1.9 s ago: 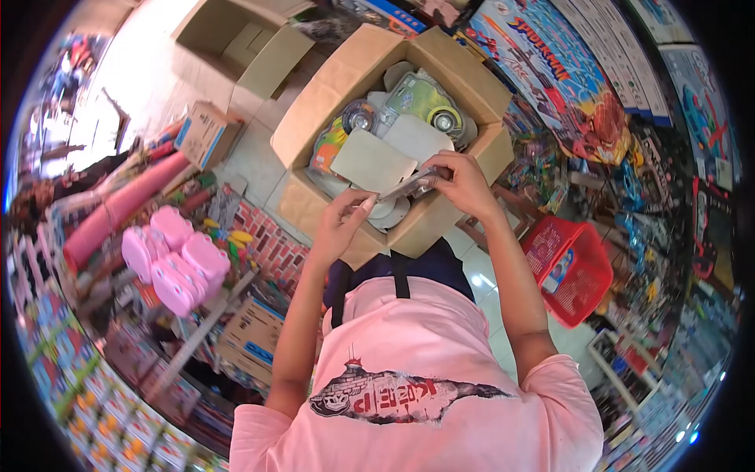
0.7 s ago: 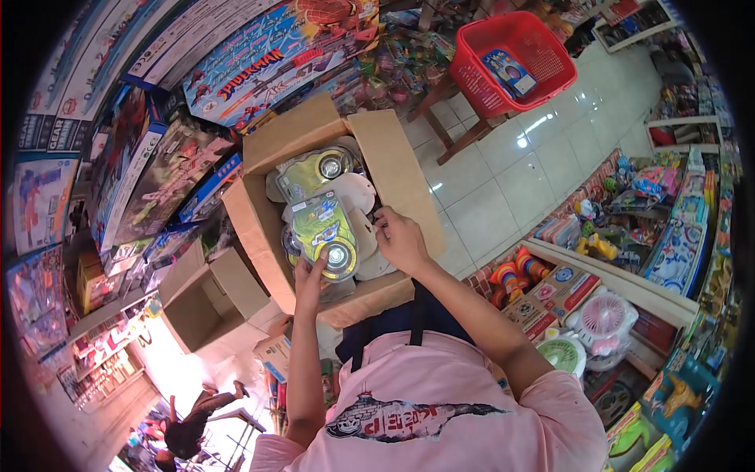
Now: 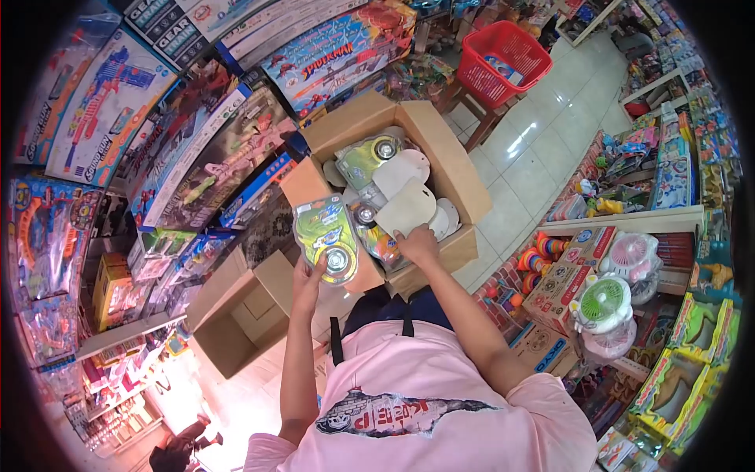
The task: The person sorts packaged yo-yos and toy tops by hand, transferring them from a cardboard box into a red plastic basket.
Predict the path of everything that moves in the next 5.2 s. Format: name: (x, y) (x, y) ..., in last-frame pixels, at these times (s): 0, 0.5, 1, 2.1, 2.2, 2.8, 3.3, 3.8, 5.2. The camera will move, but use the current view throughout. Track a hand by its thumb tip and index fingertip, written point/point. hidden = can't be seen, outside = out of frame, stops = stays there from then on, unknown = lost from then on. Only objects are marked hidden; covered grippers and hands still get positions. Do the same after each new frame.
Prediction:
green yo-yo blister pack: (326, 240) (349, 225) (393, 230) (505, 230) (506, 224) (515, 159) (518, 125) (513, 94) (494, 55)
blue yo-yo pack with plain card back: (407, 209) (412, 208) (458, 256) (564, 234) (564, 229) (574, 185) (583, 126) (568, 99) (492, 73)
left hand: (325, 257)/(321, 246) (342, 242)/(341, 230) (375, 237)/(389, 233) (504, 228)/(515, 228) (504, 220)/(517, 222) (517, 157)/(528, 157) (528, 122)/(528, 122) (534, 92)/(523, 92) (513, 50)/(505, 54)
right hand: (398, 235)/(423, 230) (415, 217)/(418, 216) (478, 250)/(466, 241) (589, 235)/(572, 227) (590, 232)/(573, 223) (591, 186)/(582, 177) (599, 127)/(590, 117) (583, 93)/(572, 90) (491, 66)/(495, 58)

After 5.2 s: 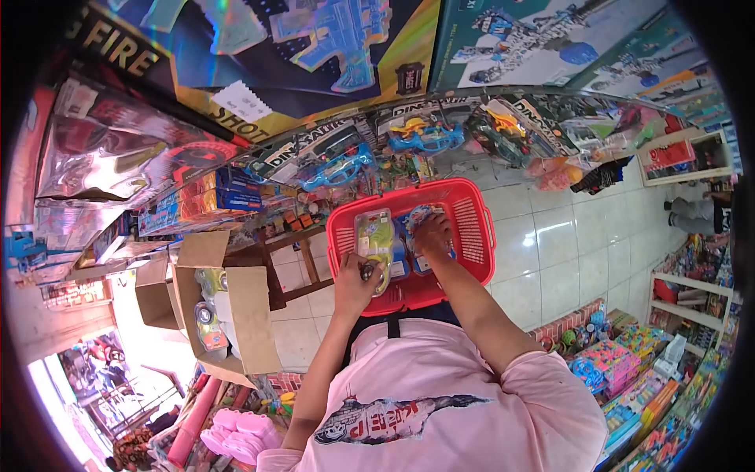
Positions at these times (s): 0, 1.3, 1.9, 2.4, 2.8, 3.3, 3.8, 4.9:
left hand: (382, 266)/(366, 265) (394, 251)/(371, 241) (384, 263)/(376, 253) (324, 245)/(333, 242) (327, 329)/(321, 330) (324, 336)/(324, 333) (342, 347)/(340, 345) (253, 370)/(254, 360)
right hand: (417, 227)/(438, 214) (402, 250)/(415, 222) (427, 244)/(429, 226) (493, 270)/(491, 273) (420, 381)/(418, 387) (398, 404)/(396, 404) (361, 422)/(360, 420) (275, 415)/(278, 414)

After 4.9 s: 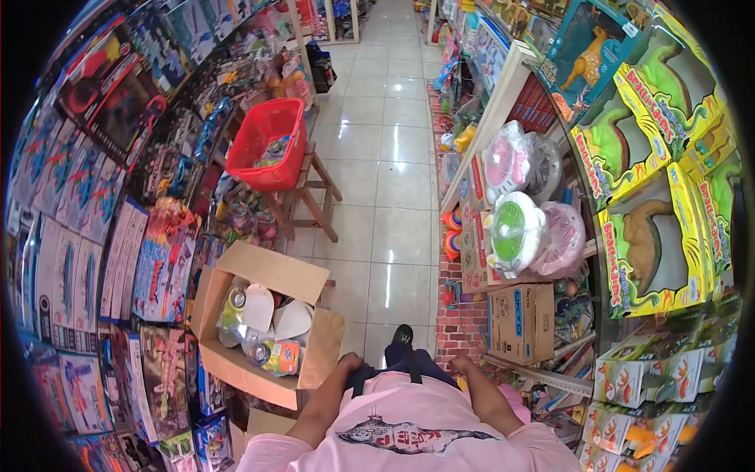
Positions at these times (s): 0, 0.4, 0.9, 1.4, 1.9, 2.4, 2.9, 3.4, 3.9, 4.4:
orange yo-yo blister pack: (275, 355) (275, 355) (275, 355) (275, 355) (272, 357) (253, 369) (207, 336) (200, 336) (211, 326) (303, 368)
green yo-yo blister pack: (234, 312) (234, 312) (234, 312) (234, 312) (234, 312) (234, 312) (234, 312) (228, 306) (253, 363) (338, 400)
left hand: (363, 360)/(356, 360) (334, 401)/(332, 399) (235, 404)/(240, 402) (237, 355)/(233, 348) (258, 358)/(245, 347) (237, 364)/(244, 351) (195, 348)/(200, 342) (189, 349)/(193, 342) (201, 342)/(205, 330) (289, 377)/(297, 367)
right hand: (447, 369)/(450, 368) (418, 365)/(421, 368) (375, 345)/(375, 343) (275, 342)/(281, 330) (282, 356)/(289, 340) (254, 354)/(256, 350) (234, 341)/(238, 329) (238, 339)/(235, 333) (268, 348)/(269, 344) (367, 374)/(363, 371)

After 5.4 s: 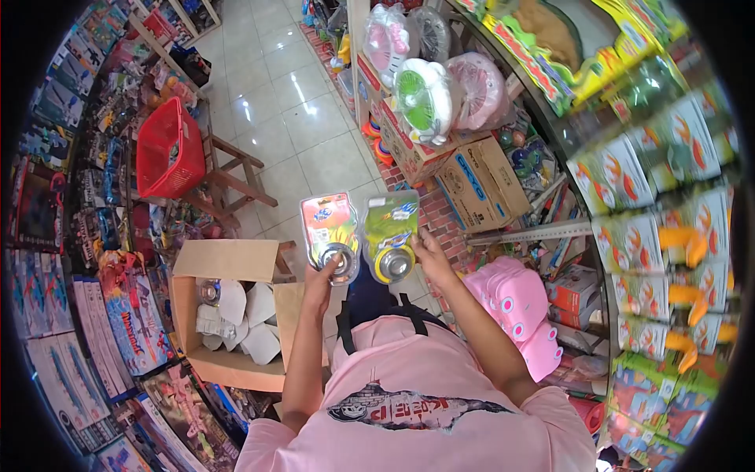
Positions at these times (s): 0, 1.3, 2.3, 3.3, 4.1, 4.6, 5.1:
orange yo-yo blister pack: (332, 237) (207, 174) (169, 211) (159, 198) (175, 171) (186, 176) (167, 171)
green yo-yo blister pack: (392, 236) (231, 89) (151, 128) (174, 155) stops
left hand: (337, 257)/(334, 247) (206, 162)/(204, 169) (160, 197)/(161, 204) (143, 184)/(146, 190) (156, 162)/(155, 183) (178, 167)/(172, 184) (147, 161)/(140, 167)
right hand: (412, 235)/(404, 236) (240, 90)/(245, 88) (157, 128)/(162, 122) (184, 152)/(182, 143) (149, 156)/(157, 160) (165, 162)/(166, 159) (160, 150)/(150, 150)

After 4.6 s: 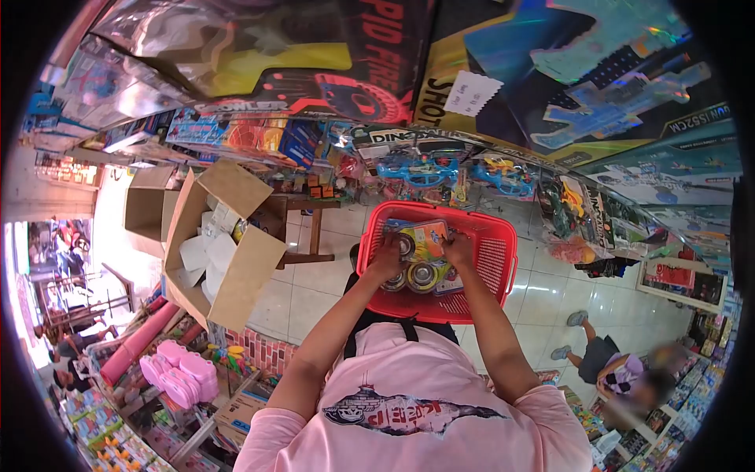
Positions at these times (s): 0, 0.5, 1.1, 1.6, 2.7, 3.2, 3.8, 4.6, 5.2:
red toy pack with blue spinning top: hidden hidden hidden hidden hidden (217, 260) (175, 298) (194, 314) (208, 326)
orange yo-yo blister pack: hidden hidden (242, 230) (242, 230) (242, 230) (242, 230) (242, 230) (241, 235) (222, 249)
left hand: (405, 265)/(397, 238) (394, 271)/(395, 257) (304, 334)/(303, 336) (303, 372)/(309, 373) (234, 263)/(239, 263) (217, 271)/(223, 268) (170, 312)/(183, 290) unknown
right hand: (439, 240)/(447, 241) (446, 256)/(459, 242) (334, 298)/(335, 291) (384, 304)/(388, 305) (241, 257)/(248, 250) (218, 261)/(222, 257) (184, 284)/(179, 286) (244, 245)/(235, 222) (223, 248)/(234, 229)

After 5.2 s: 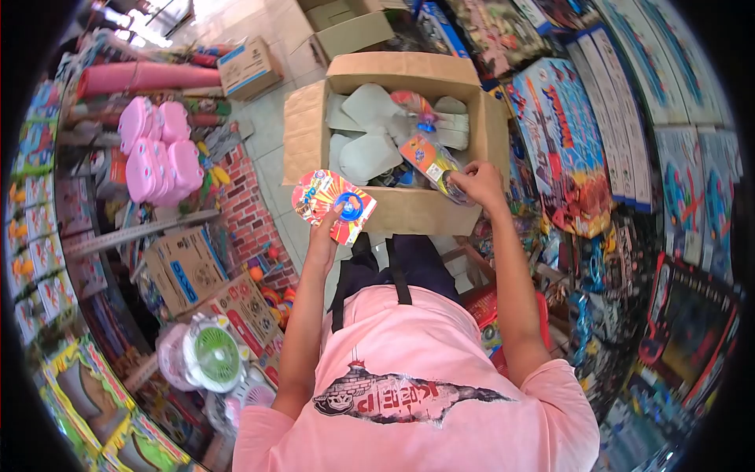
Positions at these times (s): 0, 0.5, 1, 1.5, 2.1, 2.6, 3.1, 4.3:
red toy pack with blue spinning top: (334, 205) (362, 230) (414, 268) (455, 326) (454, 350) (487, 353) (490, 333) (489, 338)
orange yo-yo blister pack: (434, 165) (477, 265) (480, 301) (511, 339) (481, 338) (495, 364) (492, 366) hidden
left hand: (337, 207)/(341, 199) (361, 239)/(366, 230) (415, 282)/(417, 269) (461, 336)/(459, 325) (461, 364)/(458, 347) (491, 365)/(490, 350) (487, 350)/(495, 335) (381, 313)/(378, 306)
right hand: (453, 179)/(468, 175) (472, 283)/(466, 263) (474, 331)/(469, 311) (508, 360)/(515, 346) (485, 357)/(496, 346) (501, 361)/(496, 348) (492, 341)/(500, 329) (435, 308)/(443, 297)

